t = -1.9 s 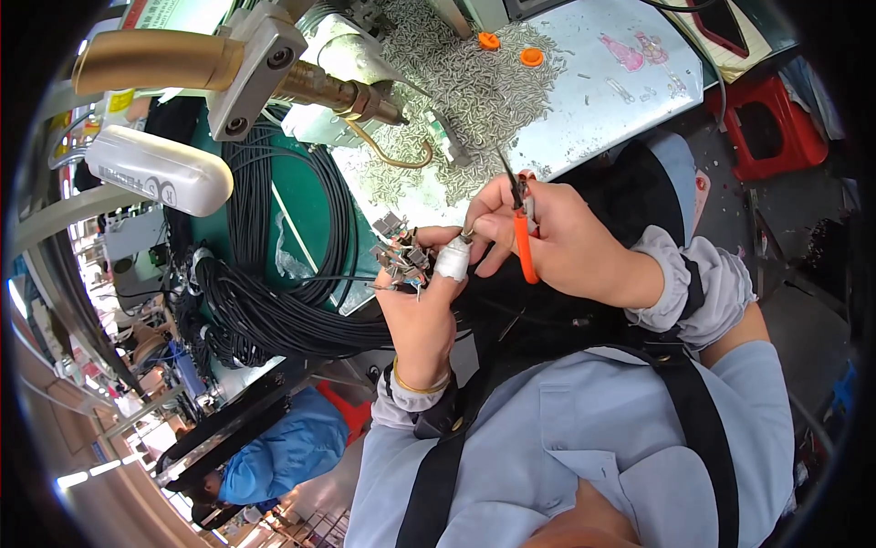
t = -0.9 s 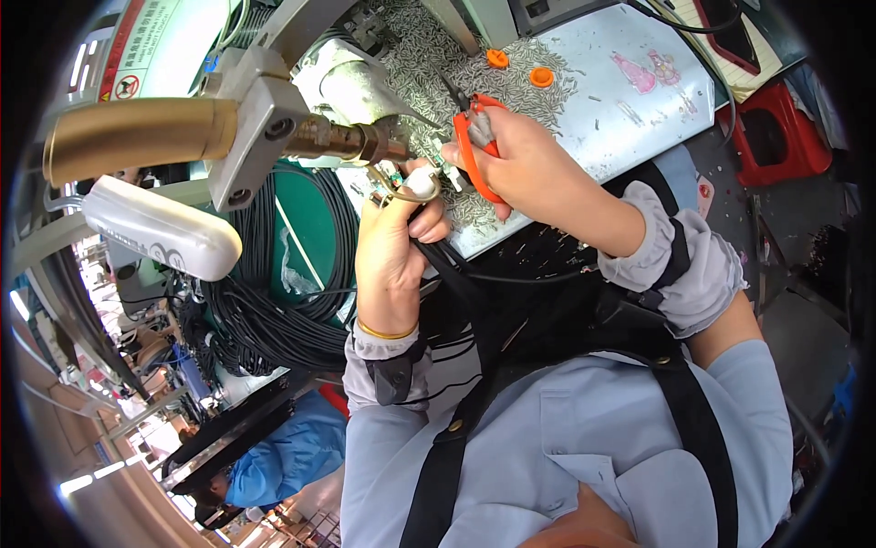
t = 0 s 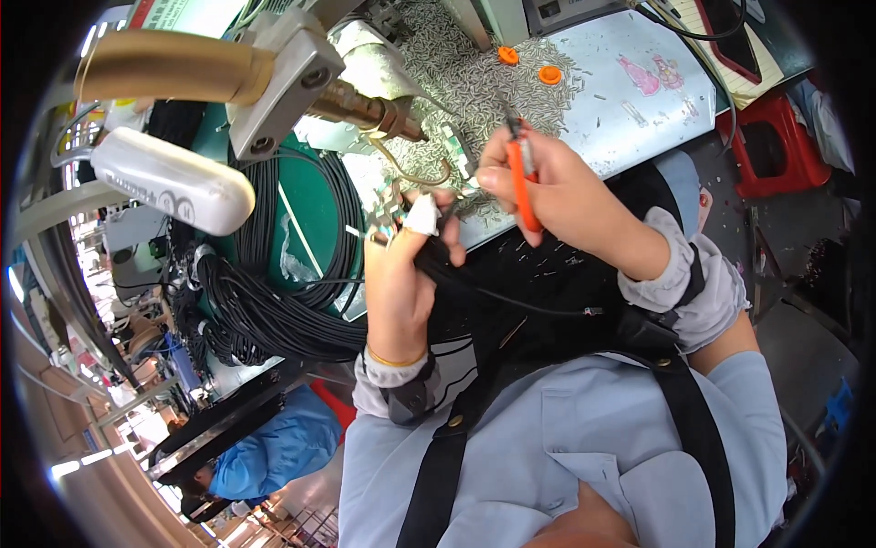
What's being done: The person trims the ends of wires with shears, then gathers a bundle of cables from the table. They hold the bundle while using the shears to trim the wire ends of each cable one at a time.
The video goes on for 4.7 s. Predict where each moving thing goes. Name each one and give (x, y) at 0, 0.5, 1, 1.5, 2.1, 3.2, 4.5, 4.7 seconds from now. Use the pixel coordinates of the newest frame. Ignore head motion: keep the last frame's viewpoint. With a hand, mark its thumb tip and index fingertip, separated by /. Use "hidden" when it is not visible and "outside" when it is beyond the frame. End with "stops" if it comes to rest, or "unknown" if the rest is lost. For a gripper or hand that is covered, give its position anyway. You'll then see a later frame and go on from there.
orange-handled shears: (520, 164) (542, 226) (520, 222) (538, 281) (542, 247) (485, 127) (506, 203) (534, 213)
left hand: (434, 204)/(440, 190) (479, 263)/(483, 241) (485, 273)/(478, 252) (470, 263)/(464, 248) (485, 266)/(464, 248) (424, 160)/(424, 162) (477, 249)/(477, 223) (473, 270)/(487, 247)
right hand: (488, 171)/(497, 176) (493, 240)/(499, 227) (492, 244)/(528, 263) (500, 254)/(482, 237) (502, 254)/(498, 241) (460, 142)/(485, 145) (475, 218)/(476, 211) (485, 221)/(488, 211)

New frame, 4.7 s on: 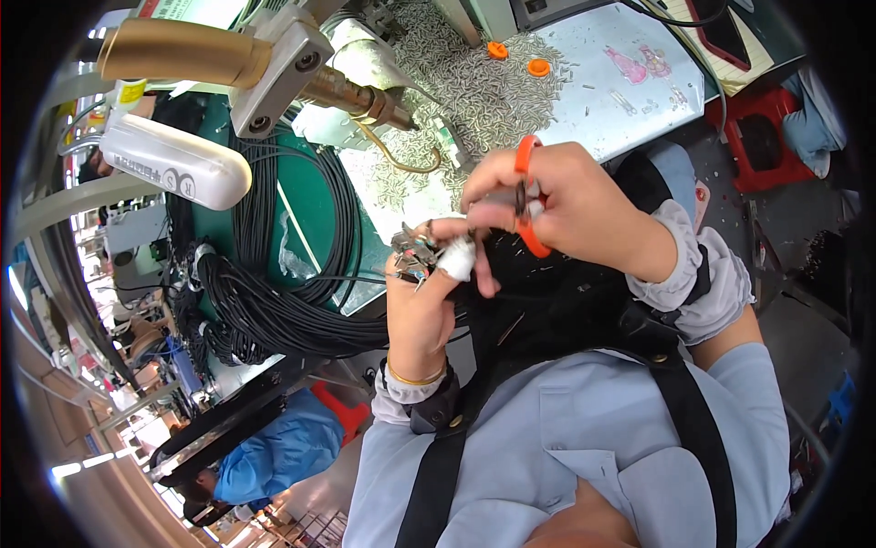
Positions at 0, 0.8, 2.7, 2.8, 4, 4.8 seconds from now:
orange-handled shears: (524, 197) (521, 252) (468, 124) (468, 123) (527, 273) (541, 218)
bundle of black cables with metal connectors: (294, 322) (295, 323) (285, 297) (284, 299) (297, 322) (298, 320)
left hand: (466, 255)/(481, 233) (459, 246)/(456, 230) (417, 160)/(414, 159) (417, 159)/(414, 158) (469, 248)/(461, 233) (476, 251)/(462, 226)
right hand: (477, 206)/(480, 196) (503, 236)/(494, 214) (461, 142)/(458, 144) (460, 141)/(457, 144) (525, 237)/(491, 226) (498, 230)/(500, 223)

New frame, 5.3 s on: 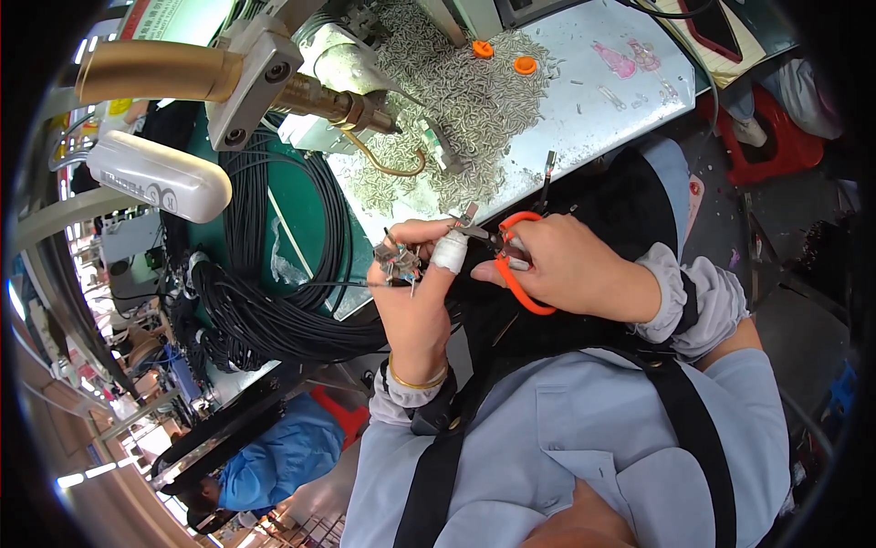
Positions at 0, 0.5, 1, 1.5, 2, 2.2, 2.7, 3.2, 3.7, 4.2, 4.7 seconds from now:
orange-handled shears: (506, 251) (460, 119) (460, 123) (517, 138) (522, 210) (527, 277) (493, 239) (510, 244) (506, 198) (455, 124) (469, 135)
bundle of black cables with metal connectors: (287, 327) (275, 317) (272, 303) (281, 323) (289, 328) (288, 329) (290, 330) (287, 326) (280, 327) (271, 308) (271, 312)
left hand: (453, 243)/(442, 224) (403, 161)/(400, 155) (402, 165)/(404, 154) (442, 210)/(441, 193) (457, 257)/(456, 238) (452, 256)/(444, 235) (459, 249)/(449, 225) (445, 250)/(430, 232) (418, 181)/(416, 170) (405, 160)/(408, 155) (413, 180)/(410, 166)
right hand: (490, 268)/(528, 256) (442, 140)/(463, 144) (440, 144)/(455, 145) (484, 146)/(484, 144) (490, 236)/(471, 211) (500, 232)/(487, 219) (480, 223)/(484, 214) (487, 267)/(518, 249) (475, 215)/(499, 220) (447, 141)/(458, 142) (450, 150)/(464, 152)

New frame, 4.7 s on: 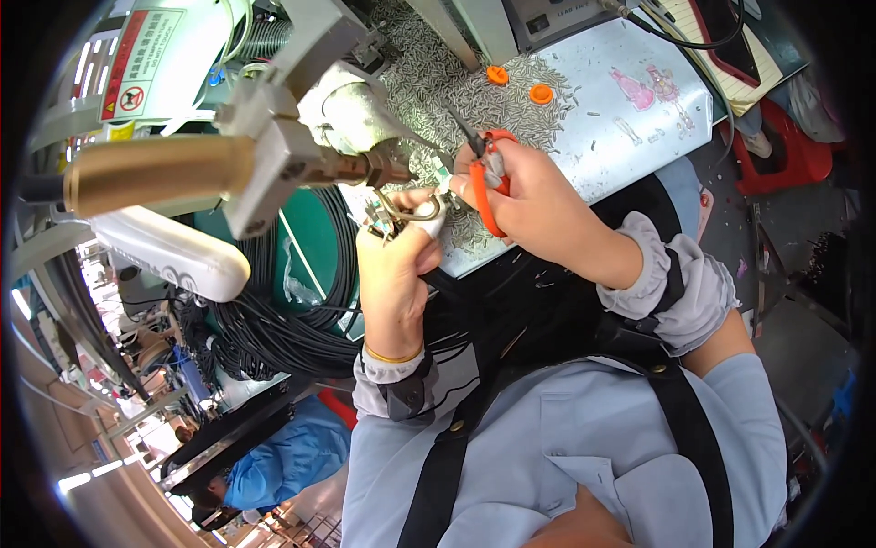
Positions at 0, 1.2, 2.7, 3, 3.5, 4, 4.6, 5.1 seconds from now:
orange-handled shears: (483, 167) (532, 249) (534, 269) (532, 283) (532, 223) (464, 153) (479, 170) (491, 297)
bundle of black cables with metal connectors: (287, 342) (305, 359) (310, 357) (310, 357) (302, 356) (286, 338) (293, 344) (302, 357)
left hand: (426, 213)/(423, 195) (475, 289)/(464, 265) (478, 284)/(466, 266) (477, 290)/(462, 271) (427, 206)/(426, 195) (419, 191)/(413, 182) (430, 214)/(427, 200) (482, 286)/(487, 260)
right hand: (463, 183)/(477, 184) (493, 262)/(497, 254) (503, 270)/(507, 265) (516, 289)/(537, 276) (497, 233)/(515, 234) (463, 169)/(462, 168) (462, 183)/(473, 179) (485, 263)/(495, 243)

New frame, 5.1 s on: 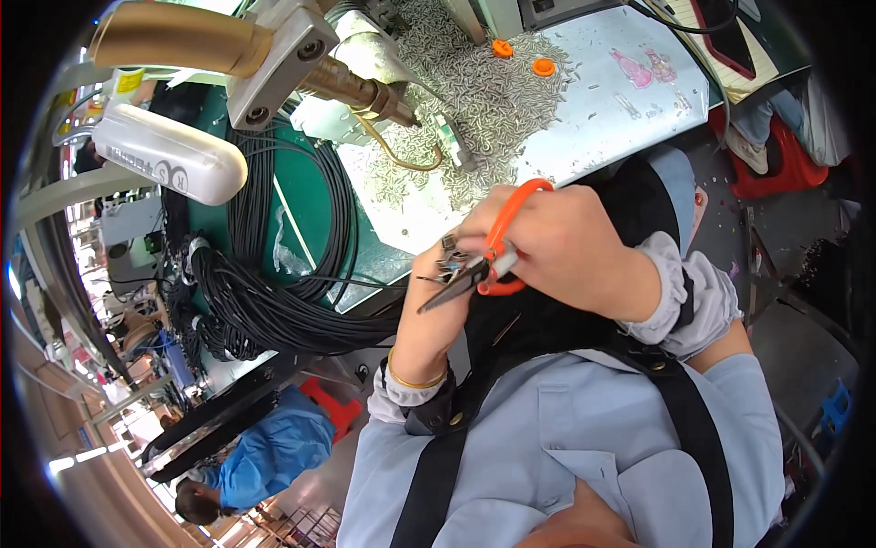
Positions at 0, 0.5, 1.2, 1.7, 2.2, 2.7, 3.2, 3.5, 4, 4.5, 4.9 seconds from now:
orange-handled shears: (490, 258) (510, 232) (527, 222) (512, 251) (472, 120) (472, 121) (527, 175) (521, 199) (522, 250) (529, 246) (531, 249)
bundle of black cables with metal connectors: (290, 316) (293, 318) (294, 318) (290, 312) (275, 303) (276, 301) (288, 315) stops
left hand: (479, 253)/(485, 225) (467, 252)/(458, 233) (471, 255)/(458, 234) (448, 228)/(447, 214) (418, 152)/(418, 150) (419, 153)/(419, 150) (456, 225)/(457, 207) (469, 246)/(464, 229) (459, 248)/(457, 234) (474, 250)/(463, 233) (463, 257)/(449, 240)
right hand: (484, 223)/(495, 203) (486, 245)/(489, 236) (489, 240)/(492, 235) (495, 263)/(523, 253) (452, 136)/(471, 142) (456, 138)/(469, 142) (497, 177)/(506, 177) (504, 228)/(501, 217) (489, 229)/(482, 217) (498, 233)/(487, 213) (504, 265)/(534, 249)

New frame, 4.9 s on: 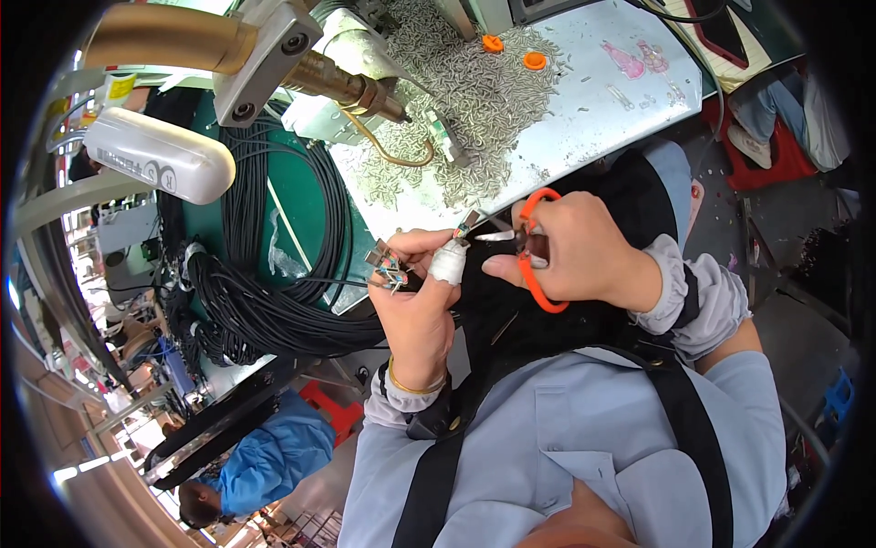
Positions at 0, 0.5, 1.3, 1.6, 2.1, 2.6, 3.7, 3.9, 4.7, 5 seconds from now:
orange-handled shears: (527, 244) (532, 207) (460, 125) (465, 124) (515, 221) (548, 288) (526, 268) (511, 255) (504, 236) (494, 126)
bundle of black cables with metal connectors: (285, 319) (278, 317) (264, 295) (265, 309) (282, 317) (282, 324) (287, 326) (284, 326) (280, 317) (274, 313)
left hand: (457, 254)/(442, 237) (426, 186)/(427, 173) (406, 153)/(411, 153) (411, 160)/(415, 158) (466, 234)/(475, 204) (411, 240)/(444, 225) (465, 252)/(460, 241) (466, 250)/(459, 233) (441, 216)/(439, 197) (415, 153)/(418, 146)
right hand: (500, 261)/(530, 244) (496, 211)/(521, 220) (441, 138)/(468, 145) (444, 139)/(468, 141) (503, 184)/(498, 165) (560, 278)/(551, 265) (503, 245)/(499, 228) (500, 234)/(492, 222) (484, 253)/(516, 248) (466, 139)/(487, 150)

